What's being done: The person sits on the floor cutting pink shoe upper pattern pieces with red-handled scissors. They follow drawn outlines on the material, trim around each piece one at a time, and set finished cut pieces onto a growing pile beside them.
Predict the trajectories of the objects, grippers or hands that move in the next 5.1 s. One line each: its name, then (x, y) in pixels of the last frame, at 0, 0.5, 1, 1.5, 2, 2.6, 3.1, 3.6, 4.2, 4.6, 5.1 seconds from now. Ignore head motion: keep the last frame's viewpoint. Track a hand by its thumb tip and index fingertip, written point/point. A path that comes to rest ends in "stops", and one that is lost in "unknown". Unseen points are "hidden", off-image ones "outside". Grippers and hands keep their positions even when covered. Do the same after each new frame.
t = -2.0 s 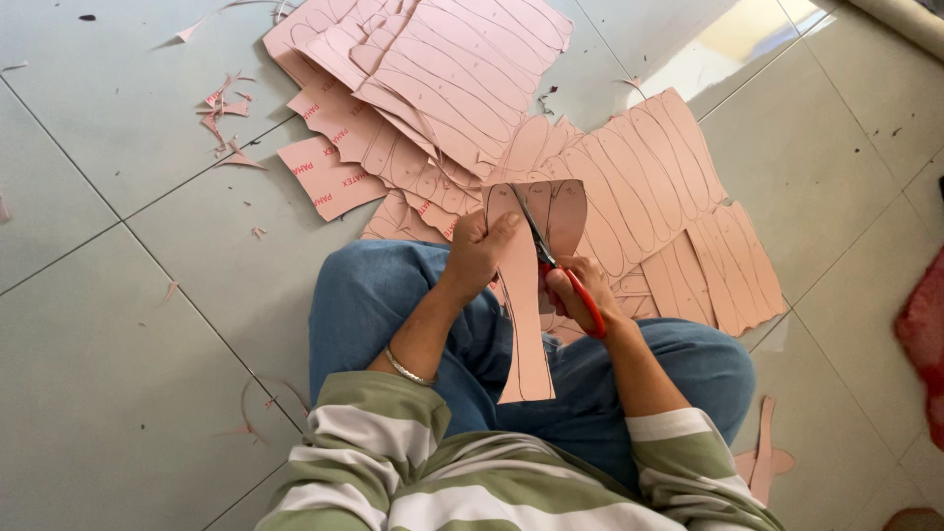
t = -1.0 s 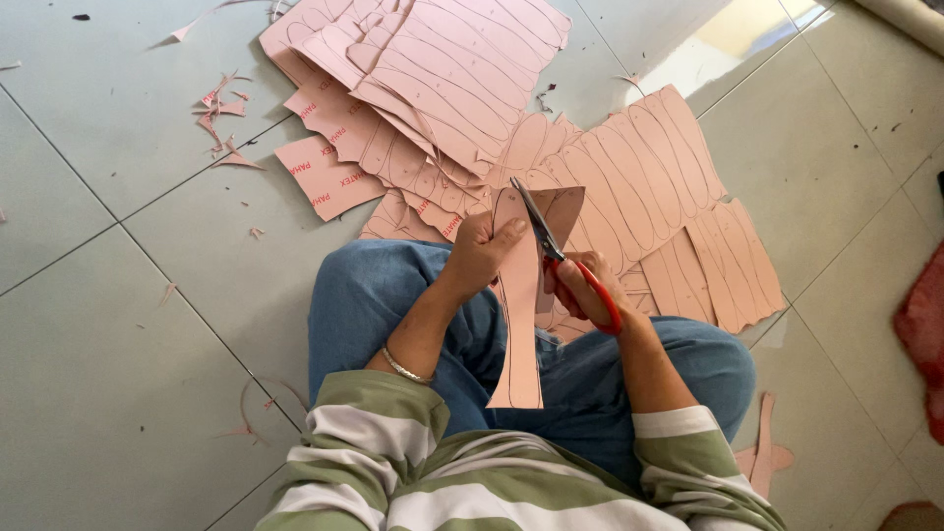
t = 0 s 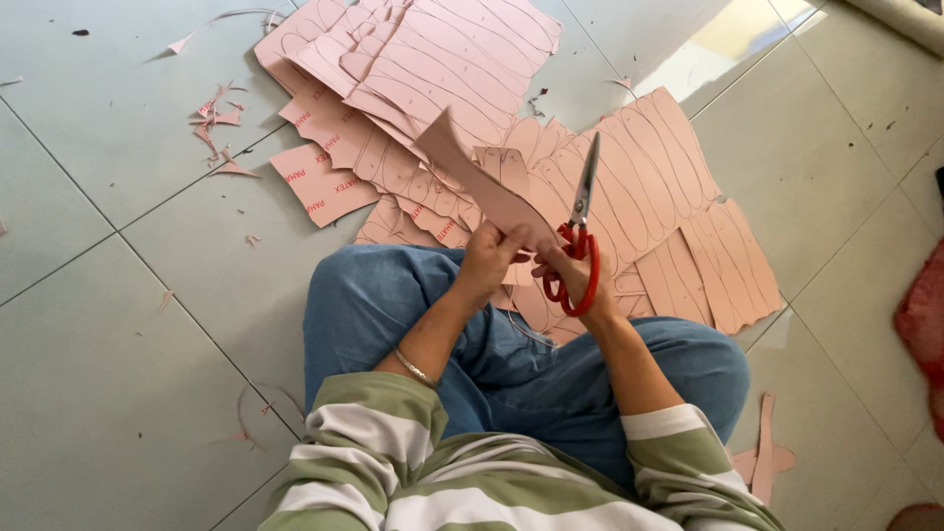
red-handled scissors: (577, 233) (529, 255) (539, 248) (534, 253) (532, 254) (536, 259) stops
long pink pattern piece: (491, 192) (423, 169) (424, 168) (424, 177) (427, 174) (423, 153) (442, 153) (451, 155) (463, 156) (473, 159) (486, 168)
left hand: (528, 223)/(531, 221) (497, 201)/(481, 194) (499, 205)/(481, 194) (498, 203)/(486, 195) (503, 205)/(489, 196) (501, 203)/(493, 201) (507, 216)/(499, 208) (512, 224)/(504, 210) (518, 232)/(512, 224) (519, 238)/(513, 230) (522, 252)/(516, 241)
right hand: (548, 242)/(547, 242) (521, 267)/(513, 268) (544, 254)/(518, 265) (535, 265)/(512, 270) (543, 263)/(516, 276) (546, 255)/(533, 290) (547, 256)/(527, 290) (544, 254)/(524, 289) (547, 254)/(531, 291) stops

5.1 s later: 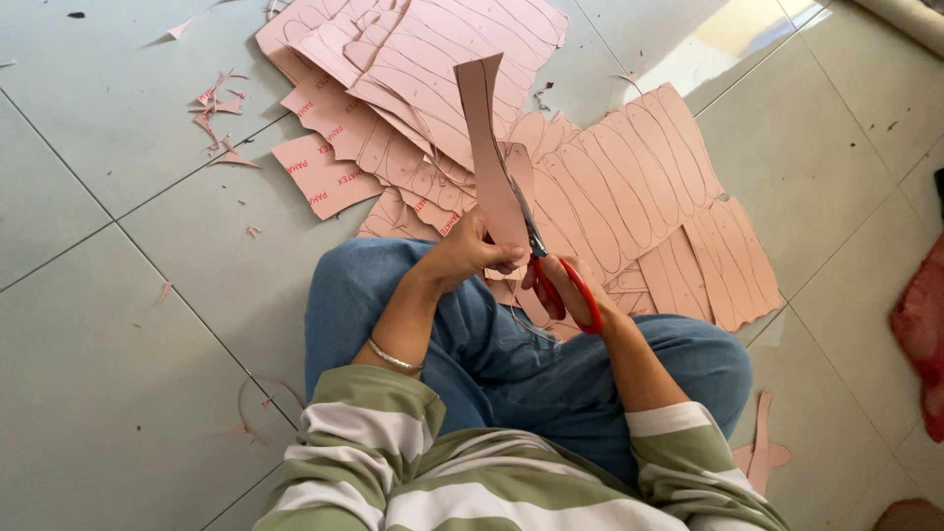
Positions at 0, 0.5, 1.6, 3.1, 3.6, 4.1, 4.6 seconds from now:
red-handled scissors: (540, 255) (541, 256) (540, 263) (539, 265) (542, 278) stops
long pink pattern piece: (490, 162) (500, 172) (506, 197) (504, 237) (516, 238) (523, 241) (514, 251)
left hand: (524, 247)/(518, 237) (527, 255)/(523, 240) (500, 199)/(499, 217) (493, 199)/(499, 226) (507, 206)/(504, 233) (512, 215)/(509, 241) (486, 188)/(489, 211)
right hand: (546, 250)/(532, 288) (549, 250)/(534, 289) (545, 250)/(518, 286) (542, 271)/(519, 289) (521, 284)/(511, 287) stops

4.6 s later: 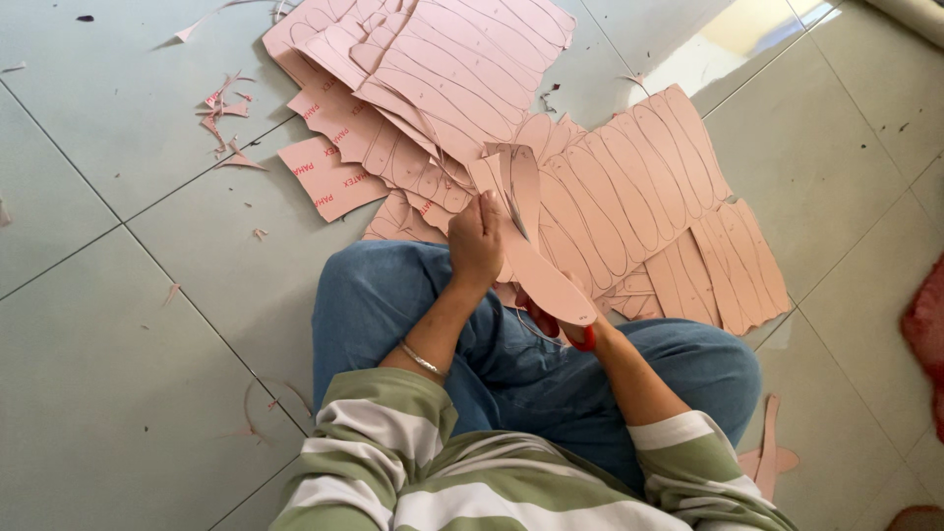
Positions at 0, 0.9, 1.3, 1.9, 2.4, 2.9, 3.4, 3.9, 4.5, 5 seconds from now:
red-handled scissors: (546, 283) (546, 284) (541, 284) (540, 283) (539, 281) (539, 277) (551, 266) (628, 228) (682, 225) (678, 224)
long pink pattern piece: (519, 254) (531, 259) (537, 266) (542, 272) (548, 281) (551, 289) (546, 297) (532, 214) (571, 218) (581, 194)
left hand: (492, 190)/(495, 213) (501, 200)/(502, 223) (508, 206)/(509, 230) (513, 211)/(515, 236) (516, 212)/(515, 231) (523, 218)/(523, 236) (522, 219)/(518, 241) (473, 189)/(480, 199) (509, 215)/(515, 221) (536, 240)/(532, 236)
right hand: (526, 290)/(516, 291) (529, 285)/(518, 286) (526, 277)/(515, 280) (524, 283)/(513, 285) (527, 283)/(514, 285) (526, 277)/(512, 280) (532, 274)/(515, 283) (630, 219)/(584, 224) (664, 217)/(660, 205) (663, 203)/(644, 202)

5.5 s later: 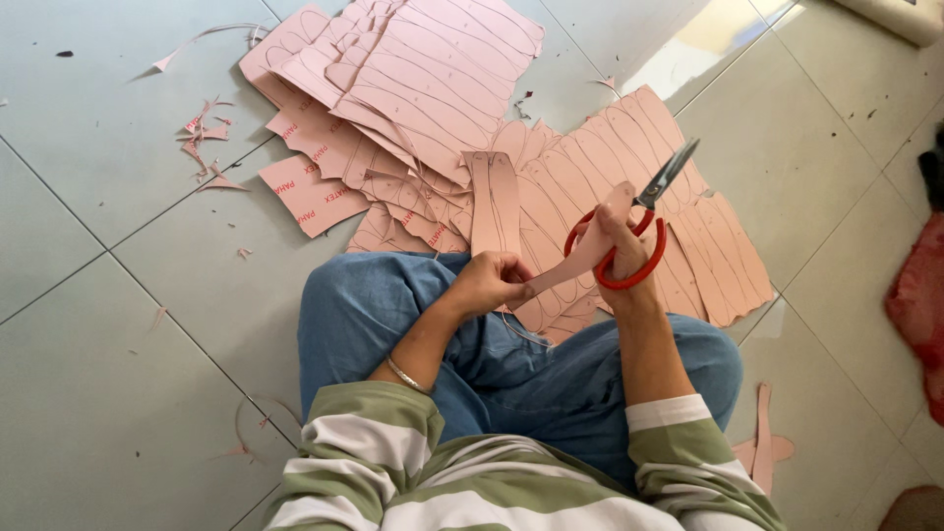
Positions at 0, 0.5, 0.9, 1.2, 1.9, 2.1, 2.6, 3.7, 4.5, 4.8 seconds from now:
red-handled scissors: (634, 218) (612, 221) (610, 213) (610, 212) (558, 227) (521, 246) (516, 254) stops
long pink pattern piece: (580, 255) (569, 243) (554, 206) (560, 217) (446, 145) (433, 132) (426, 136) (420, 142) (424, 140) (426, 134)
left hand: (535, 289)/(534, 282) (530, 262)/(527, 260) (526, 259)/(526, 252) (533, 282)/(543, 268) (490, 206)/(477, 179) (482, 199)/(460, 165) (488, 201)/(460, 168) stops
right hand: (607, 208)/(596, 213) (590, 211)/(566, 215) (567, 205)/(563, 200) (564, 214)/(575, 205) (535, 226)/(524, 236) (511, 253)/(499, 264) (512, 255)/(499, 274) (516, 251)/(495, 274) (520, 247)/(496, 278) (529, 244)/(507, 284)

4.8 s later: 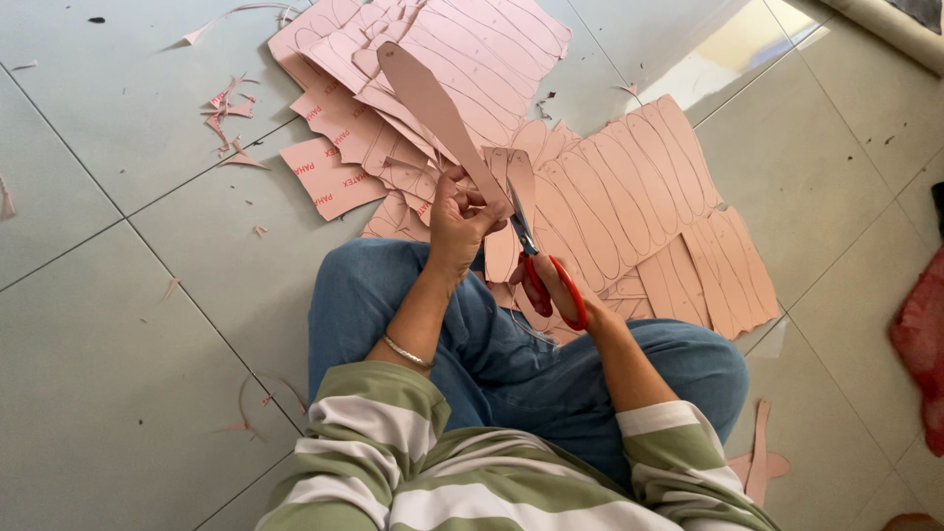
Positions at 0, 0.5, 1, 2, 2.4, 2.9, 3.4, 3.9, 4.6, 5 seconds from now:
long pink pattern piece: (445, 127) (451, 121) (461, 125) (484, 143) (474, 144) (469, 150) (477, 157) (486, 166) (477, 179) (484, 183)
left hand: (502, 201)/(478, 168) (502, 204)/(480, 166) (505, 209)/(483, 165) (513, 223)/(494, 178) (501, 202)/(492, 199) (503, 202)/(495, 202) (506, 206)/(498, 209) (514, 215)/(505, 216) (499, 199)/(494, 204) (506, 205)/(498, 209)
right hand: (539, 244)/(514, 282) (542, 248)/(531, 289) (541, 249)/(529, 290) (539, 248)/(519, 289) (530, 254)/(516, 292) stops

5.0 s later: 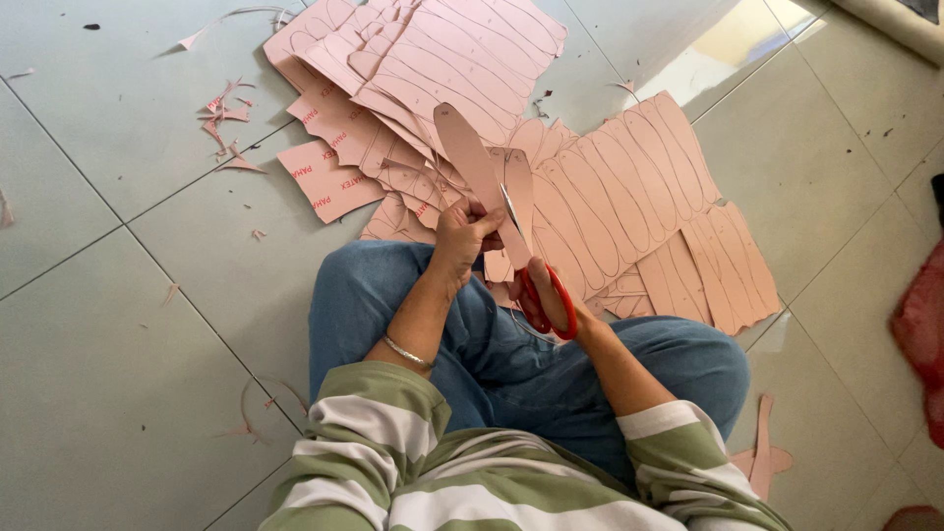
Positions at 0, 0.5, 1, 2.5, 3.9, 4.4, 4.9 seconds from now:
long pink pattern piece: (482, 183) (485, 188) (481, 198) (478, 200) (486, 209) (485, 213) (491, 219)
right hand: (539, 250)/(515, 298) (543, 251)/(504, 291) (501, 304)/(500, 297) (508, 288)/(510, 291) (508, 277)/(509, 291) (511, 280)/(516, 297) (517, 280)/(515, 293)

